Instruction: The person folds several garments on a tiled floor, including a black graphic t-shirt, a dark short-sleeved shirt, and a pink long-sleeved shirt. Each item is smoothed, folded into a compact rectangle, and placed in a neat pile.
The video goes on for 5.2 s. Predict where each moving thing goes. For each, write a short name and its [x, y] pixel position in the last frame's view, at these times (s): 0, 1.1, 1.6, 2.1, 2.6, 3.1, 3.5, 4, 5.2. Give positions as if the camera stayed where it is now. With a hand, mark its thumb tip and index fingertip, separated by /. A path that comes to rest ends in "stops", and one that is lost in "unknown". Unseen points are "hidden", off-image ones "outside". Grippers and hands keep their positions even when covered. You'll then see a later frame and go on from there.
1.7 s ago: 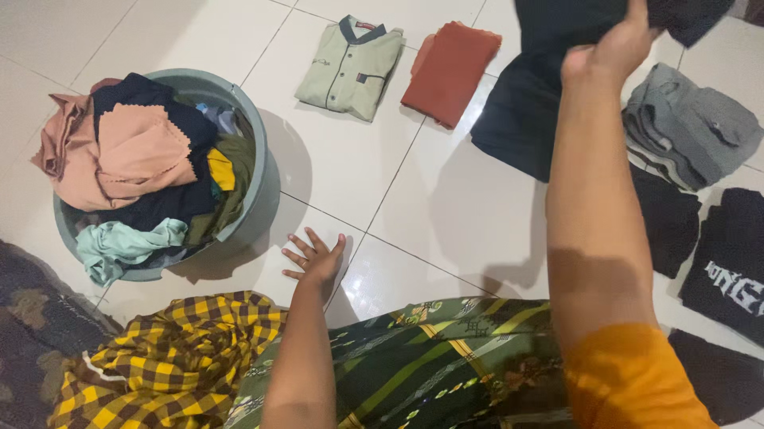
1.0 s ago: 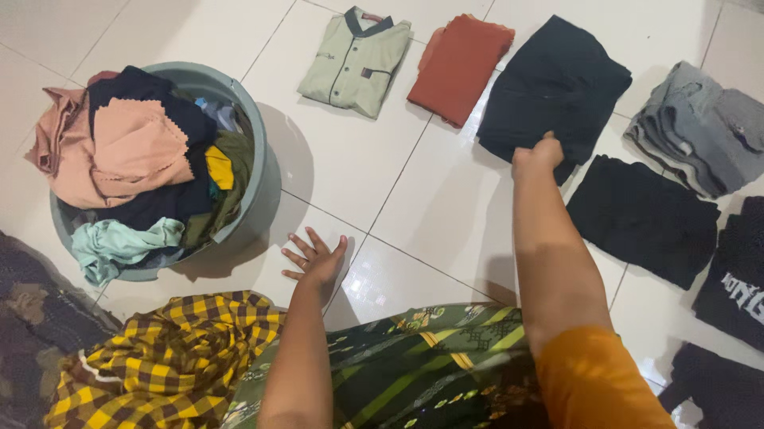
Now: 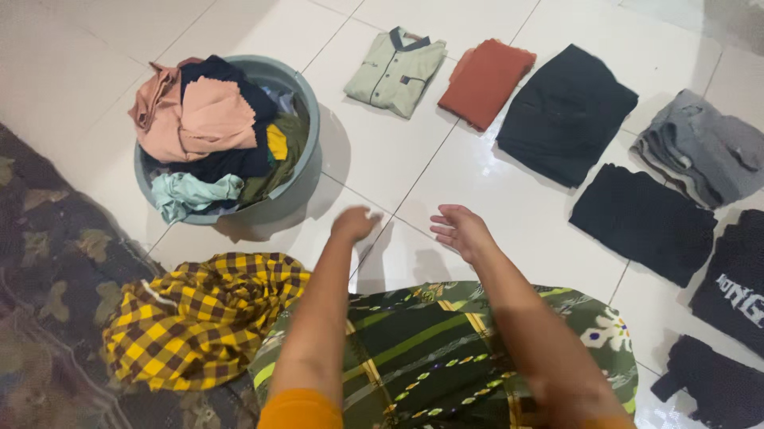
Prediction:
pink scallop-edged cloth: [197, 117] [200, 110] [332, 173] [437, 203] [417, 196] [417, 192] [443, 237] [425, 196] [408, 157]
left hand: [382, 212]/[366, 206] [214, 143]/[214, 141] [399, 182]/[401, 176] [402, 195]/[404, 196] [370, 188]/[370, 192] [378, 200]/[366, 203] [426, 285]/[426, 257] [343, 194]/[340, 188] [220, 186]/[222, 175]
right hand: [444, 204]/[439, 202] [437, 205]/[431, 202] [442, 190]/[430, 182] [465, 176]/[460, 171] [466, 176]/[471, 182] [464, 173]/[471, 178] [467, 176]/[473, 179] [512, 174]/[502, 158] [615, 138]/[609, 136]

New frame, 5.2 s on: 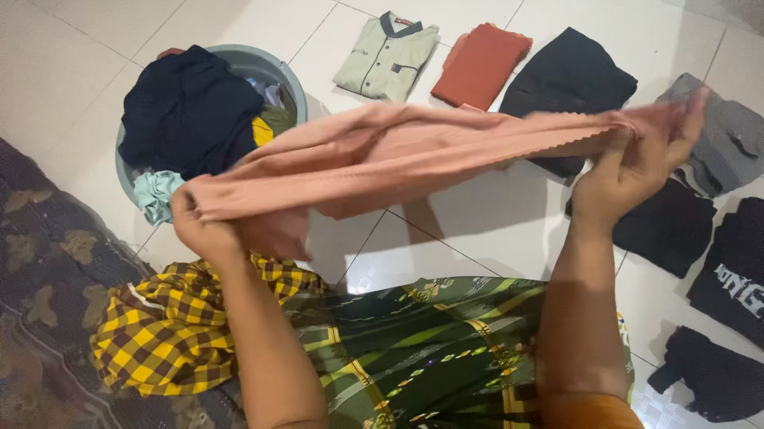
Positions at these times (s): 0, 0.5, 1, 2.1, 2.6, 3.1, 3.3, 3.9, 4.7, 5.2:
pink scallop-edged cloth: [400, 155] [424, 192] [423, 185] [420, 183] [441, 180] [421, 188] [424, 185] [424, 186] [404, 186] [412, 190]
left hand: [204, 189]/[206, 177] [334, 199]/[342, 200] [352, 204]/[339, 191] [388, 281]/[390, 265] [385, 258]/[386, 240] [362, 268]/[356, 256] [399, 237]/[395, 237] [414, 216]/[410, 203] [399, 199]/[401, 194] [364, 216]/[357, 207]
right hand: [615, 131]/[609, 129] [511, 152]/[505, 146] [474, 192]/[469, 184] [494, 170]/[494, 159] [537, 157]/[544, 142] [509, 195]/[516, 177] [507, 199]/[513, 183] [516, 181]/[523, 172] [461, 178]/[473, 154] [490, 167]/[483, 143]

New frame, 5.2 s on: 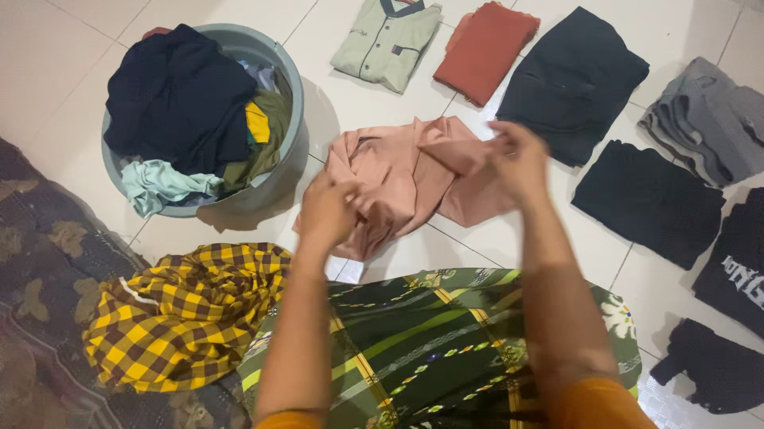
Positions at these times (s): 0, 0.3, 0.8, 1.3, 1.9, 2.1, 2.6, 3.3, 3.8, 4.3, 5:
pink scallop-edged cloth: [412, 179] [428, 171] [429, 200] [438, 221] [422, 226] [418, 225] [428, 226] [424, 219] [426, 223] stops
left hand: [361, 206]/[354, 197] [301, 238]/[283, 236] [105, 230]/[84, 211] [81, 246]/[66, 241] [364, 206]/[378, 184] [395, 196]/[398, 191] [418, 219]/[434, 198] [404, 195]/[402, 191] [431, 204]/[429, 199] [428, 211]/[425, 199] [434, 220]/[433, 212]
right hand: [494, 154]/[487, 128] [653, 138]/[645, 123] [736, 172]/[749, 165] outside [476, 184]/[475, 172] [455, 185]/[453, 178] [440, 189]/[443, 174] [448, 190]/[454, 157] [428, 208]/[430, 170] [436, 206]/[426, 175] [444, 206]/[431, 201]

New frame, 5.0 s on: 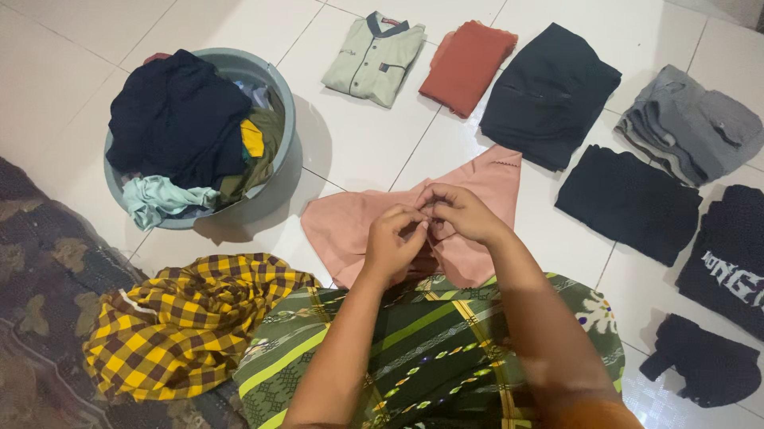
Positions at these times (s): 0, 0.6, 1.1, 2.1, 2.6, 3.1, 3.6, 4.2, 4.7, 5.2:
pink scallop-edged cloth: [420, 229] [416, 228] [418, 230] [419, 230] [420, 230] [424, 217] [478, 207] [472, 206] [472, 210] [469, 211]
left hand: [423, 226]/[423, 219] [396, 220]/[398, 194] [407, 222]/[404, 196] [408, 206]/[410, 198] [415, 210]/[418, 204] [400, 230]/[401, 205] [365, 229]/[360, 218] [370, 227]/[341, 192] [358, 221]/[359, 211] [409, 242]/[400, 238]
right hand: [433, 214]/[421, 210] [431, 207]/[428, 203] [420, 206]/[413, 195] [420, 203]/[411, 190] [420, 204]/[414, 199] [472, 169]/[472, 161] [707, 158]/[714, 153] [678, 154]/[685, 150] [671, 146]/[677, 144] [605, 133]/[613, 133]

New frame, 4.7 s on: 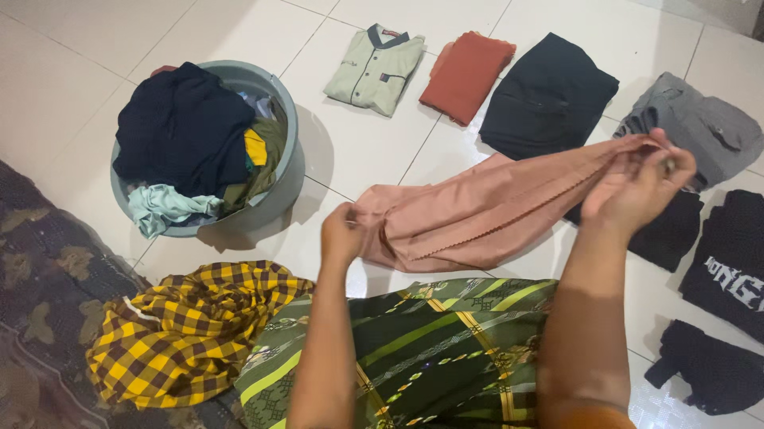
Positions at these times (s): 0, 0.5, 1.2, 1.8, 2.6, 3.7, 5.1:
pink scallop-edged cloth: [472, 214] [469, 216] [465, 218] [459, 214] [458, 216] [403, 182] [438, 209]
left hand: [359, 227]/[360, 216] [410, 247]/[401, 243] [384, 226]/[379, 227] [331, 211]/[330, 203] [344, 215]/[335, 202] [280, 200]/[269, 177] [331, 202]/[353, 202]
right hand: [667, 151]/[673, 149] [601, 138]/[610, 138] [610, 141]/[619, 142] [640, 150]/[648, 146] [642, 151]/[646, 151] [522, 154]/[520, 151] [535, 168]/[507, 174]

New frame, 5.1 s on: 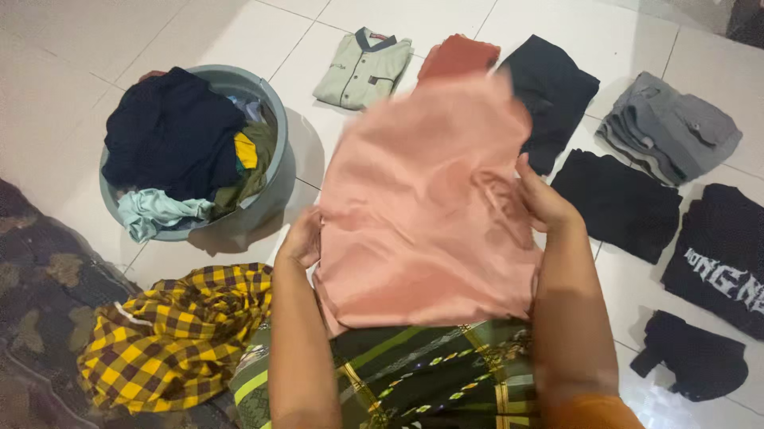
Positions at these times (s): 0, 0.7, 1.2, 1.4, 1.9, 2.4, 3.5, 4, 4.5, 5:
pink scallop-edged cloth: [427, 209] [419, 229] [419, 221] [417, 219] [420, 213] [426, 202] [425, 211] stops
left hand: [321, 204]/[344, 204] [326, 211]/[329, 202] [359, 265]/[347, 273] [324, 222]/[332, 227] [316, 225]/[309, 220] [401, 234]/[402, 234] [383, 238]/[381, 241] [387, 237]/[386, 238] [387, 239]/[386, 239] [392, 227]/[391, 230]
right hand: [520, 165]/[494, 173] [476, 176]/[481, 175] [476, 220]/[497, 223] [484, 198]/[490, 198] [478, 213]/[487, 211] [403, 249]/[390, 213] [518, 149]/[509, 148] [454, 208]/[474, 216] [484, 178]/[488, 168] [465, 191]/[455, 186]

